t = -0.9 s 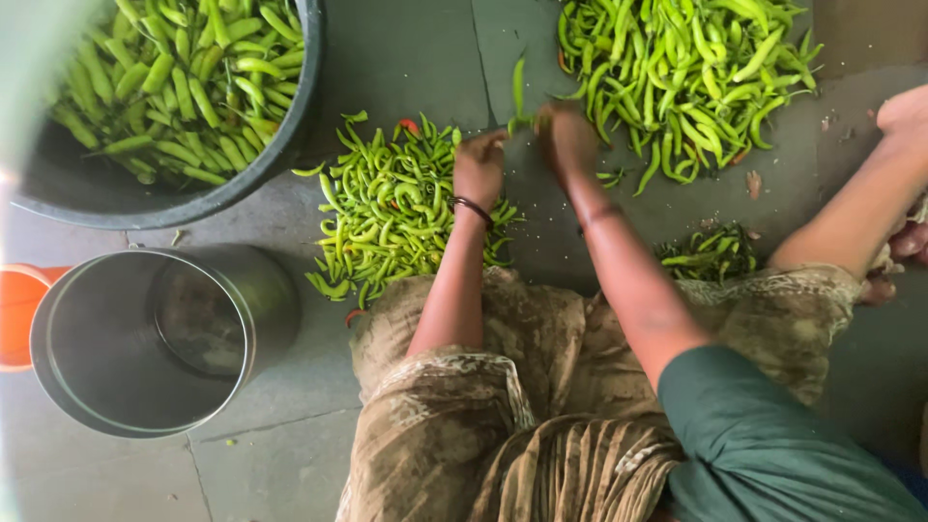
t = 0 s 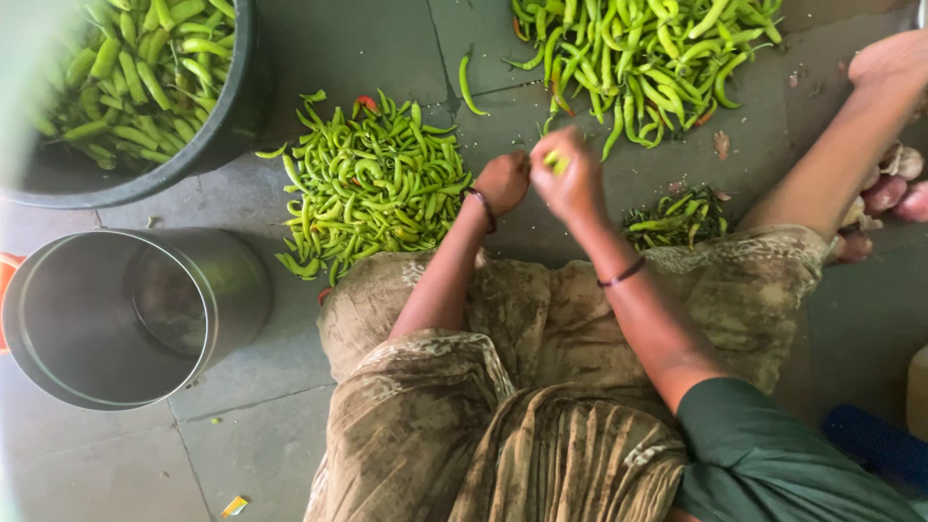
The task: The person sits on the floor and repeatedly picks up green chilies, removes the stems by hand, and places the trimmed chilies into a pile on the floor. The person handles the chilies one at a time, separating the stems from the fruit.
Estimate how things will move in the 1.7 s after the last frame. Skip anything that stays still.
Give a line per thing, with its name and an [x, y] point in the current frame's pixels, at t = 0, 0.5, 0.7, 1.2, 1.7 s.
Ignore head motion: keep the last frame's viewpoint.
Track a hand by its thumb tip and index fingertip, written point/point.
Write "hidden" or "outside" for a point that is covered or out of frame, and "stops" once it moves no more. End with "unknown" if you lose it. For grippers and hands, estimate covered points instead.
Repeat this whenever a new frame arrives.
green chili: [554, 160] [586, 136] [575, 162] [560, 181] [591, 106]
light green chili: [558, 84] [561, 99] [531, 121] [546, 169] hidden
left hand: [528, 168]/[526, 169] [502, 132]/[499, 133] [534, 146]/[541, 155] [530, 149]/[529, 157] [509, 133]/[504, 134]
right hand: [534, 158]/[538, 152] [552, 138]/[560, 138] [543, 157]/[545, 158] [532, 160]/[540, 158] [575, 113]/[576, 106]

